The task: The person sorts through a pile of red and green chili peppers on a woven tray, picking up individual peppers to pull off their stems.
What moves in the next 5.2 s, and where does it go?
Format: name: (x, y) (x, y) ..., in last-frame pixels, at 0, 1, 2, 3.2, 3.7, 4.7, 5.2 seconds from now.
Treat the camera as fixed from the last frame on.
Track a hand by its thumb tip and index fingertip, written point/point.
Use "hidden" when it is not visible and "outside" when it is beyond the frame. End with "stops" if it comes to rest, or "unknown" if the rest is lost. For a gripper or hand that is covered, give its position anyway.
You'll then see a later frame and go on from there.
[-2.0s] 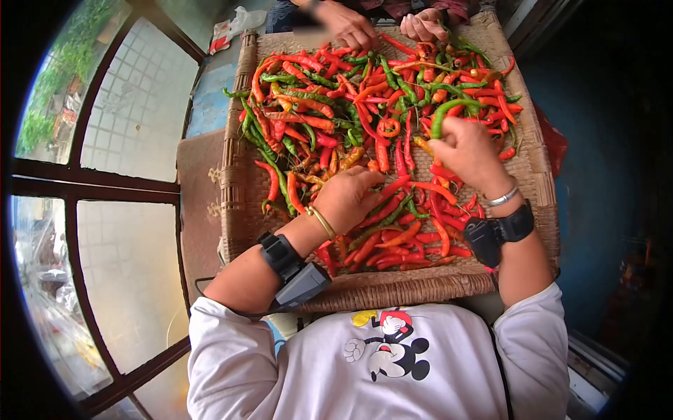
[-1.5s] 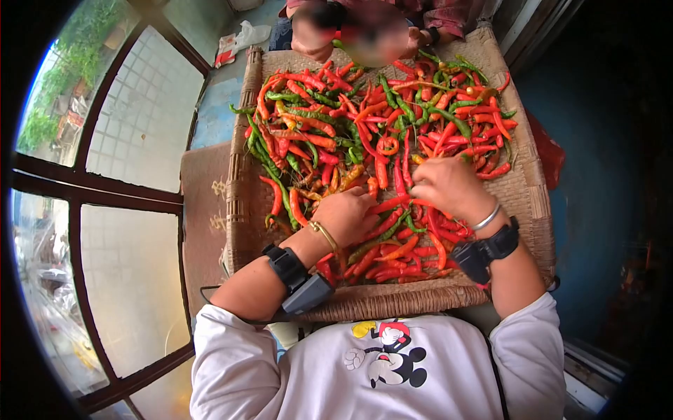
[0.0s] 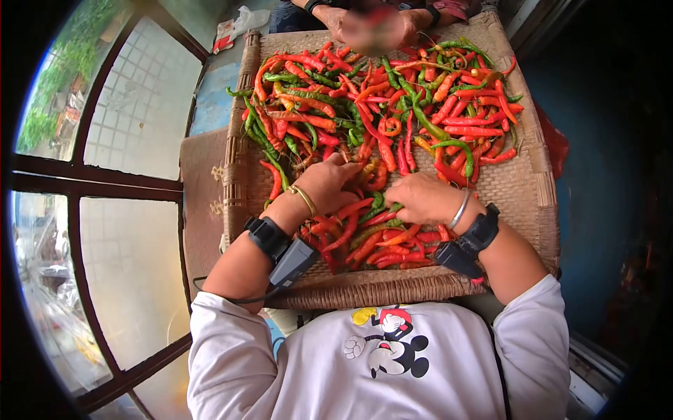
small green chili pepper: (394, 208) (386, 176) hidden hidden hidden hidden hidden
red chili pepper: hidden (410, 207) (387, 191) hidden hidden hidden hidden
long orange chili pepper: hidden hidden hidden hidden (379, 151) (418, 136) (459, 120)
left hand: (353, 199)/(359, 167) (386, 193)/(384, 186) (377, 183)/(380, 173) (300, 132)/(298, 99) (353, 162)/(348, 144) (382, 187)/(382, 176) (370, 180)/(372, 169)
right hand: (400, 215)/(391, 204) (393, 163)/(383, 166) (411, 182)/(409, 177) (420, 170)/(431, 161) (406, 176)/(409, 159) (408, 151)/(399, 162) (453, 122)/(464, 120)

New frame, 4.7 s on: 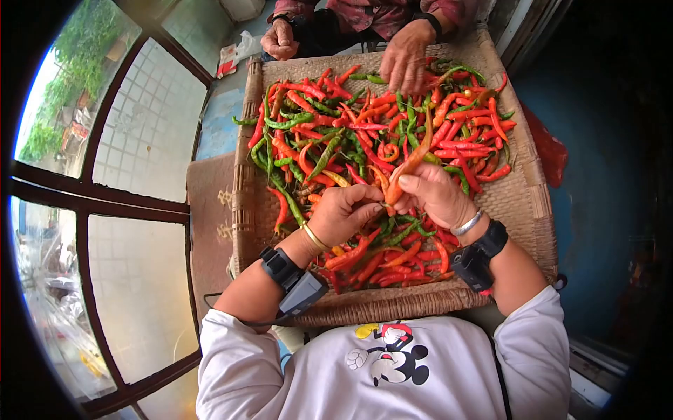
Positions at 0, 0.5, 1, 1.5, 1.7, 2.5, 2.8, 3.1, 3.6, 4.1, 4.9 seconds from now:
long orange chili pepper: (411, 163) (450, 144) (457, 166) (457, 166) (457, 166) (457, 166) (457, 166) (457, 166) (457, 166) (457, 166) hidden
orange-green chili pepper: hidden hidden hidden hidden hidden (376, 182) (395, 181) hidden hidden hidden hidden
slender orange chili pepper: hidden hidden hidden hidden hidden hidden hidden (399, 194) (392, 187) (390, 172) hidden
left hand: (380, 211)/(380, 201) (370, 205)/(371, 194) (360, 209)/(352, 204) (371, 219)/(366, 209) (358, 215)/(348, 210) (378, 208)/(383, 195) (384, 219)/(384, 184) (379, 208)/(378, 189) (379, 211)/(379, 199) (388, 222)/(387, 218) (379, 217)/(382, 208)
right hand: (403, 177)/(395, 188) (446, 146)/(456, 143) (388, 210)/(383, 186) (387, 198)/(382, 188) (392, 188)/(391, 181) (384, 189)/(379, 191) (385, 186)/(385, 194) (460, 141)/(471, 127) (404, 207)/(414, 200) (388, 198)/(387, 201) (421, 202)/(431, 196)

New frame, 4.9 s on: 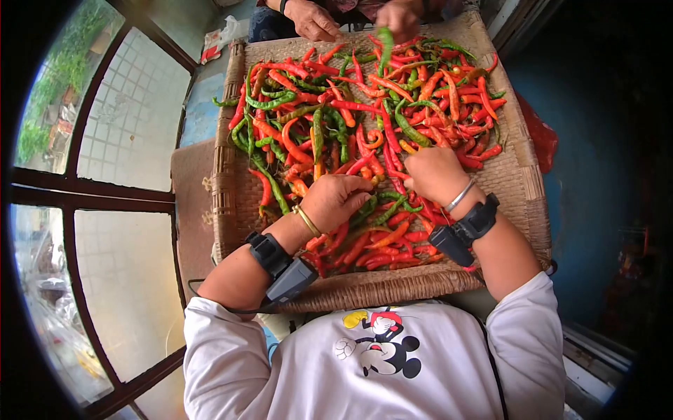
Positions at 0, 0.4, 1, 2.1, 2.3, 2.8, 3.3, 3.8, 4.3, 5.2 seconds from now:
short green chili pepper: hidden hidden hidden hidden hidden (374, 188) (441, 104) hidden hidden hidden
wrinkled green chili pepper: hidden hidden hidden hidden hidden hidden hidden (355, 176) (466, 94) (452, 127)
left hand: (364, 197)/(367, 187) (364, 199)/(367, 188) (377, 209)/(376, 200) (365, 205)/(367, 197) (363, 205)/(366, 193) (372, 204)/(367, 202) (357, 177)/(359, 178) (335, 153)/(347, 151) (346, 173)/(346, 163) (344, 194)/(345, 184)
right hand: (409, 181)/(419, 175) (418, 156)/(427, 155) (380, 168)/(383, 177) (390, 196)/(392, 192) (392, 199)/(395, 192) (384, 186)/(381, 180) (442, 114)/(447, 108) (364, 188)/(371, 200) (465, 94)/(472, 83) (380, 184)/(381, 180)

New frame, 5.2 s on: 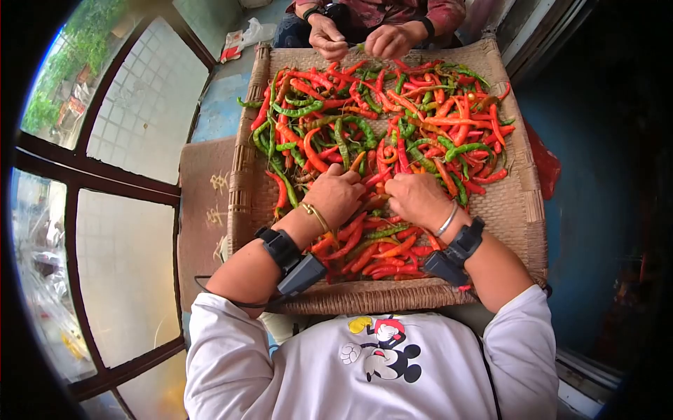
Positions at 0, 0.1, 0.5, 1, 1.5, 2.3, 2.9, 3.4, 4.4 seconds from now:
brownish orange chili pepper: (376, 202) (383, 197) (393, 161) (475, 107) hidden hidden hidden hidden hidden
stubby green chili pepper: hidden hidden hidden hidden hidden (387, 153) (458, 120) hidden hidden
left hand: (358, 204)/(359, 194) (360, 202)/(360, 194) (385, 212)/(378, 198) (362, 186)/(359, 175) (366, 207)/(370, 187) (365, 178)/(361, 162) (370, 182)/(371, 175) (370, 141)/(381, 128) (380, 183)/(397, 161)
right hand: (393, 197)/(394, 194) (405, 192)/(409, 190) (397, 183)/(398, 188) (473, 113)/(465, 123) (391, 177)/(392, 176) (387, 158)/(391, 151) (462, 124)/(459, 118) (441, 139)/(446, 134) (386, 193)/(384, 186)

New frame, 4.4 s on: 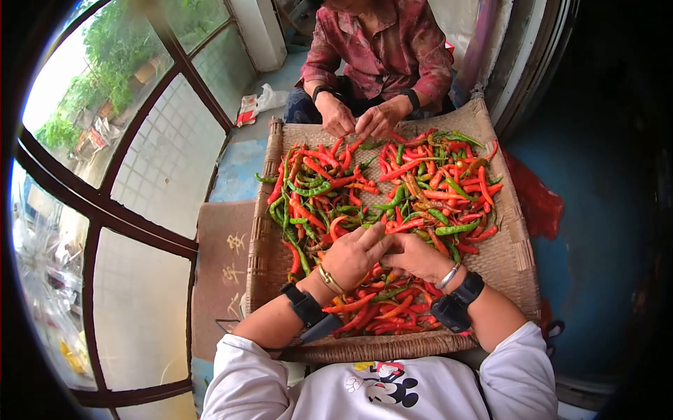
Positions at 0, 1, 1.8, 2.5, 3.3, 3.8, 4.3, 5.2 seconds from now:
long green chili pepper: (383, 222) (472, 168) (461, 184) (461, 184) (461, 184) (461, 184) hidden hidden
curved orange-red chili pepper: hidden hidden (390, 244) (408, 226) (471, 163) (452, 183) (452, 183) hidden
long red chili pepper: hidden hidden hidden hidden hidden hidden (379, 262) (405, 217)
left hand: (376, 253)/(389, 235) (334, 225)/(327, 212) (367, 242)/(372, 232) (390, 250)/(385, 223) (360, 241)/(355, 231) (365, 265)/(363, 253) (371, 242)/(365, 239) (391, 254)/(394, 241)
right hand: (381, 261)/(380, 255) (472, 186)/(482, 184) (390, 251)/(393, 240) (391, 237)/(386, 235) (467, 178)/(477, 188) (408, 225)/(417, 222) (387, 251)/(392, 245) (419, 205)/(406, 210)

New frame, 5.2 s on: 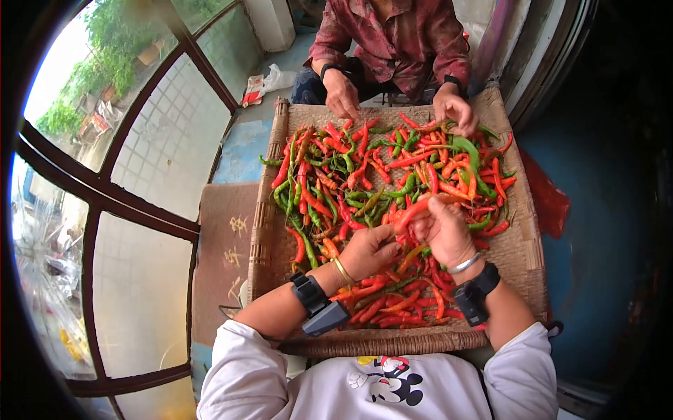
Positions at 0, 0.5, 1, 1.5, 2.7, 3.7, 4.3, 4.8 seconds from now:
left hand: (401, 246)/(405, 232) (360, 218)/(360, 203) (367, 228)/(367, 218) (390, 228)/(390, 212) (384, 246)/(378, 240) (390, 239)/(393, 220) (390, 253)/(393, 243) (387, 254)/(390, 243)
right hand: (435, 196)/(421, 201) (477, 174)/(466, 173) (416, 213)/(409, 214) (397, 228)/(392, 232) (407, 227)/(405, 237) (466, 168)/(459, 162) (394, 205)/(393, 201) (398, 188)/(399, 185)

